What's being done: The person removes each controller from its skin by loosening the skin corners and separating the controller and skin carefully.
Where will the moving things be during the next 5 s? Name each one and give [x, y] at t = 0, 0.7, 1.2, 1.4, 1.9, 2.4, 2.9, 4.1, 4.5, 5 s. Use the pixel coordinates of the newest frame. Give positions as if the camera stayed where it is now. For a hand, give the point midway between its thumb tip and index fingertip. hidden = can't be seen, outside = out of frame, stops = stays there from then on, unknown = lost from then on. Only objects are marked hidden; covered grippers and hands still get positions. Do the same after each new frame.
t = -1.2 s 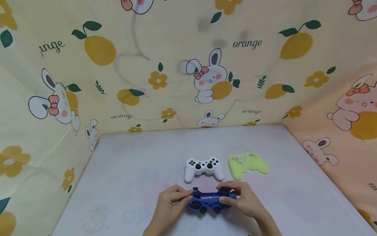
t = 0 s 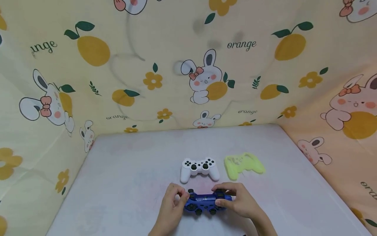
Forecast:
dark blue game controller: [206, 201] [206, 202] [206, 202] [205, 201] [205, 200] [205, 198] [205, 198] [206, 193] stops
blue silicone controller skin: [206, 206] [206, 207] [206, 207] [205, 206] [205, 206] [205, 204] [205, 202] [206, 197] stops
left hand: [192, 195] [192, 193] [190, 189] [186, 191] [182, 198] [186, 194] [195, 192] stops
right hand: [217, 196] [217, 197] [217, 198] [217, 197] [217, 195] [216, 192] [217, 187] [222, 190] [222, 192] [223, 194]

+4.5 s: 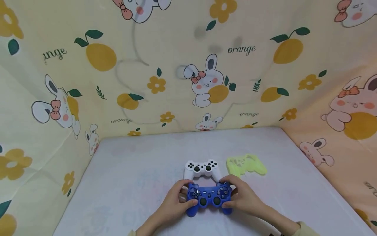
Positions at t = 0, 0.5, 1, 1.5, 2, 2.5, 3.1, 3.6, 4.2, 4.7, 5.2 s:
left hand: [199, 191] [198, 192] [197, 193] [196, 191] [196, 193] [195, 196] [195, 194] [194, 195] [196, 196] [196, 199] [195, 201]

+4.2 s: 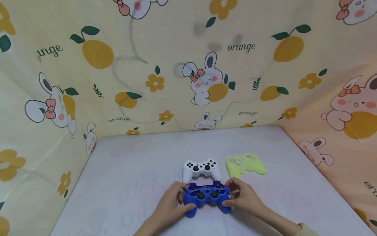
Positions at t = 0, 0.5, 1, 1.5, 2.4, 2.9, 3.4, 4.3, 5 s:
left hand: [195, 197] [195, 199] [194, 201] [194, 200] [200, 192] [205, 194] stops
right hand: [227, 195] [229, 196] [229, 196] [229, 197] [220, 190] stops

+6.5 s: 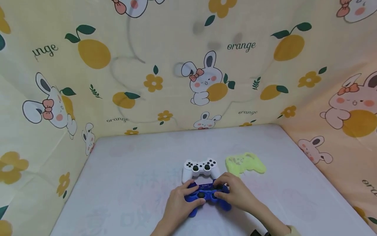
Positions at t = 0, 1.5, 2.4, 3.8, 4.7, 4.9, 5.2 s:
left hand: [205, 192] [207, 191] [206, 191] [204, 199] [205, 197] [203, 195] [197, 194]

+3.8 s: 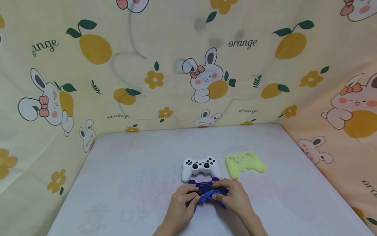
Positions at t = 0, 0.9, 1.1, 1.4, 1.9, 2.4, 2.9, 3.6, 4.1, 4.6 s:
left hand: [204, 196] [205, 194] [203, 192] [197, 191] [195, 195] [193, 199] [194, 200] stops
right hand: [215, 191] [215, 191] [215, 191] [221, 192] [228, 194] [229, 195] [230, 197] [228, 201] stops

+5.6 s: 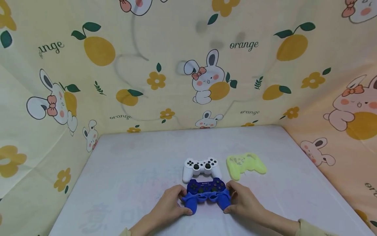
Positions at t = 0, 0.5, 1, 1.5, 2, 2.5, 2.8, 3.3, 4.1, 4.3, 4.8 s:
left hand: [194, 204] [193, 206] [195, 205] [193, 206] [193, 209] [193, 209] [195, 209] [201, 208] stops

